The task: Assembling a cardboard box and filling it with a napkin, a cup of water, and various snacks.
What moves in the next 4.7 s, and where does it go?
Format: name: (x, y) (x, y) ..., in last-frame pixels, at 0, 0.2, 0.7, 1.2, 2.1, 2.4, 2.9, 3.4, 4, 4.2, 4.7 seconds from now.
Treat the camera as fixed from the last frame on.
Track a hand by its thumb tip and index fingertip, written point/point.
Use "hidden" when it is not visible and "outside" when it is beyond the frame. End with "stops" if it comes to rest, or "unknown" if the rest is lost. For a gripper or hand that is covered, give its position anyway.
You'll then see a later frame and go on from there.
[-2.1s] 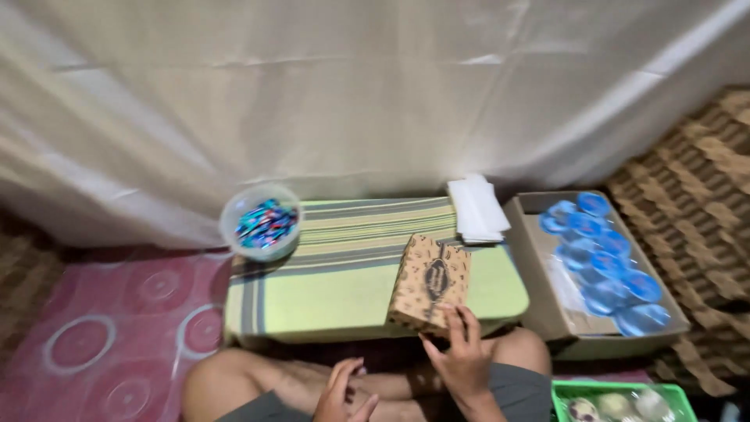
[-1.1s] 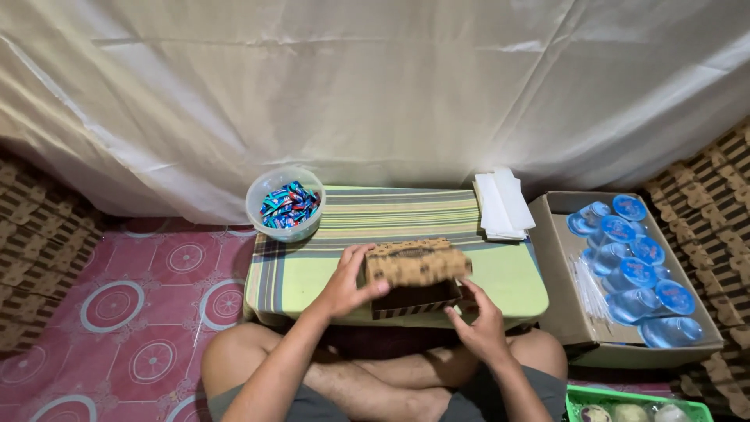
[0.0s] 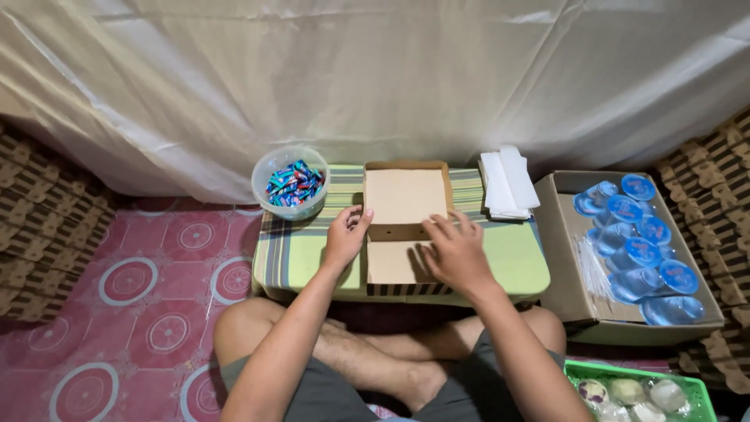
white paper napkin: (510, 181) (510, 181) (510, 181) (508, 180) (515, 185) (505, 254) (454, 271) (402, 312) (403, 318) (403, 324) (403, 330)
left hand: (370, 212)/(363, 207) (377, 222)/(360, 212) (397, 282)/(368, 240) (407, 302)/(379, 243) (428, 301)/(413, 267) (435, 305)/(442, 256) (406, 298)/(401, 265) (370, 306)/(390, 284) (367, 315)/(386, 288) (367, 317)/(385, 289) (374, 325)/(379, 295)
right hand: (424, 248)/(424, 223) (417, 245)/(415, 223) (511, 205)/(534, 189) (514, 202)/(530, 195) (553, 214)/(536, 202) (571, 264)/(537, 234) (559, 249)/(536, 237) (481, 329)/(470, 324) (466, 301)/(451, 282) (460, 302)/(452, 291) (455, 304)/(455, 291)

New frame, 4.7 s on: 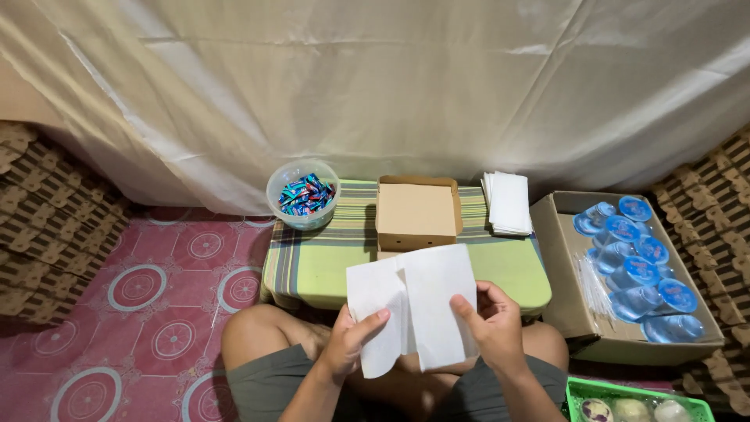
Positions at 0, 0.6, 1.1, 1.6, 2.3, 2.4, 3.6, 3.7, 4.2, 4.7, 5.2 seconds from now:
white paper napkin: (412, 308) (414, 299) (432, 313) (439, 319) (427, 336) (423, 333) (424, 305) (425, 299) (428, 297) (408, 299) (408, 305)
left hand: (382, 317)/(386, 293) (381, 316)/(381, 291) (389, 317)/(396, 279) (404, 320)/(419, 299) (403, 323)/(403, 319) (401, 322)/(399, 318) (369, 288)/(373, 286) (367, 287)/(367, 288) (392, 304)/(390, 287) (401, 307)/(405, 294) (406, 310)/(413, 299)
right hand: (458, 300)/(458, 289) (473, 295)/(459, 294) (476, 295)/(452, 276) (466, 299)/(442, 283) (474, 344)/(471, 326) (476, 347)/(474, 336) (463, 304)/(465, 283) (473, 296)/(473, 284) (477, 287)/(481, 281) (422, 328)/(427, 296) (433, 340)/(431, 308)

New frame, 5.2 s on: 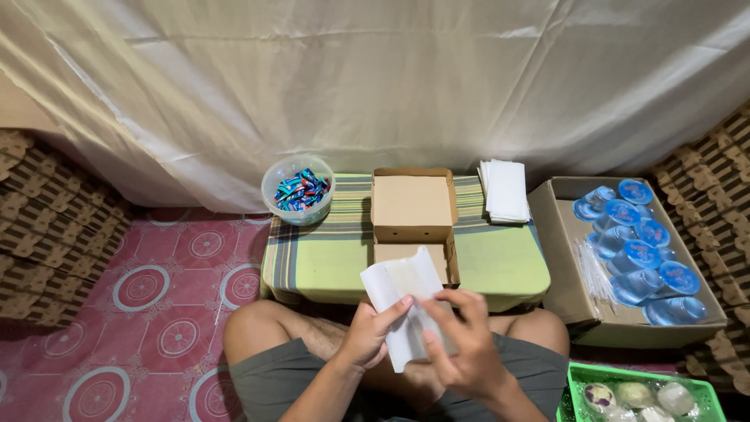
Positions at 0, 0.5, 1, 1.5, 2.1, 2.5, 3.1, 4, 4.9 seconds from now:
white paper napkin: (405, 299) (416, 316) (421, 308) (428, 303) (428, 301) (428, 303) (430, 309) (427, 310) (418, 315)
left hand: (405, 304)/(411, 292) (413, 316)/(407, 299) (405, 311)/(401, 300) (399, 305)/(396, 291) (397, 303)/(390, 285) (392, 303)/(387, 286) (392, 305)/(388, 286) (396, 306)/(386, 285) (401, 300)/(392, 286)
right hand: (431, 333)/(429, 302) (450, 302)/(442, 298) (459, 295)/(457, 287) (465, 288)/(463, 282) (457, 295)/(458, 282) (465, 289)/(459, 287) (471, 283)/(467, 282) (466, 288)/(462, 286) (452, 295)/(452, 291)

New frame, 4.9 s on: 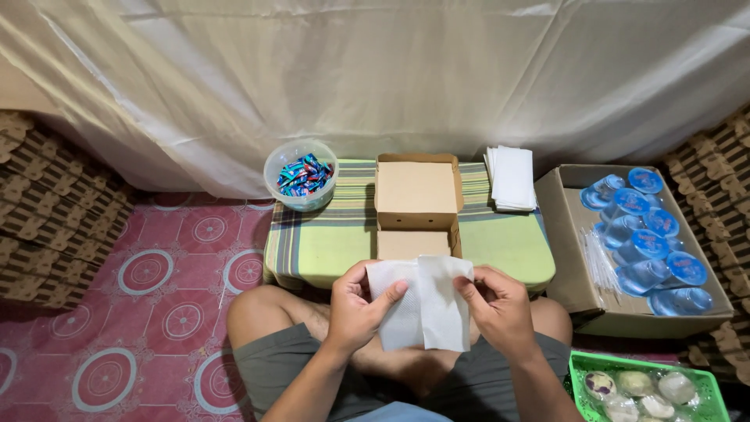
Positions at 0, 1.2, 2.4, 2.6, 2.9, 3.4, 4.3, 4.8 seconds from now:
white paper napkin: (421, 302) (422, 290) (427, 295) (426, 294) (425, 277) (424, 267) (404, 264) (420, 305)
left hand: (404, 288)/(395, 273) (391, 281)/(381, 265) (399, 282)/(391, 263) (402, 278)/(389, 260) (400, 258)/(381, 246) (394, 263)/(383, 244) (399, 297)/(398, 261) (398, 290)/(400, 277)
right hand: (456, 283)/(455, 279) (476, 275)/(473, 267) (463, 284)/(457, 275) (463, 279)/(461, 273) (452, 252)/(457, 245) (446, 235)/(446, 228) (413, 296)/(404, 268) (428, 290)/(422, 276)

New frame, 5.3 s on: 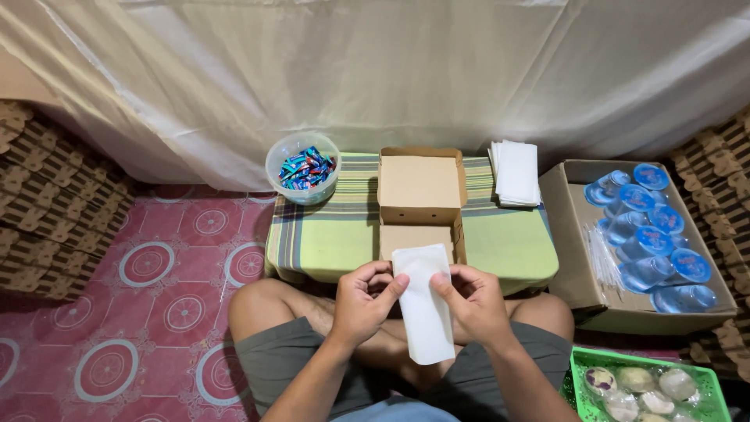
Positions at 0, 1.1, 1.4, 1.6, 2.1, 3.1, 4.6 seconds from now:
white paper napkin: (424, 302) (398, 287) (418, 311) (417, 301) (426, 313) (438, 292) (422, 234)
left hand: (405, 280)/(400, 269) (395, 260)/(392, 232) (410, 281)/(414, 246) (394, 300)/(395, 235) (417, 291)/(410, 257) (428, 293)/(420, 271) (405, 262)/(383, 257)
right hand: (432, 278)/(427, 280) (441, 307)/(441, 302) (433, 317)/(429, 293) (433, 295)/(431, 294) (446, 275)/(440, 272) (439, 256)/(451, 237) (451, 209)/(445, 186)

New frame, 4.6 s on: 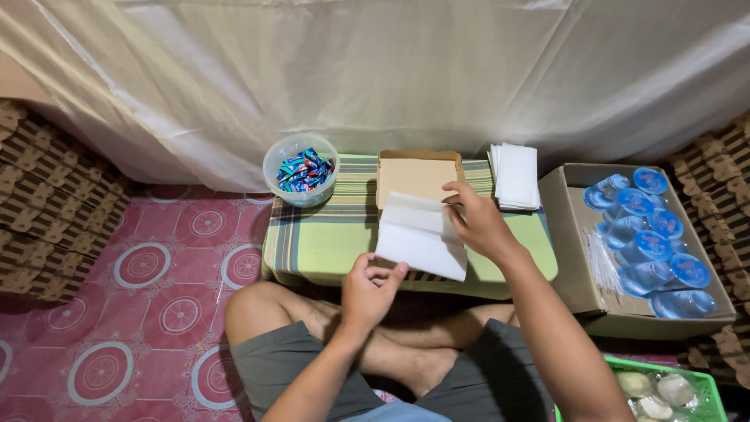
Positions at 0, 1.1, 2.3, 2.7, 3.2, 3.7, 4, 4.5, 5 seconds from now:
white paper napkin: (422, 237) (427, 233) (419, 256) (420, 255) (419, 248) stops
left hand: (405, 265)/(383, 260) (409, 234)/(394, 185) (402, 212)/(403, 209) (399, 211)/(405, 206) (402, 212)/(410, 205) (405, 211)/(413, 203) (410, 211)/(418, 204) (408, 208)/(415, 203) (408, 251)/(411, 240)
right hand: (451, 212)/(446, 189) (479, 222)/(470, 189) (429, 231)/(429, 207) (439, 303)/(425, 280) (438, 277)/(432, 266) (438, 258)/(433, 254) (439, 258)/(436, 254) (440, 260)/(441, 260) (440, 251)/(441, 253)

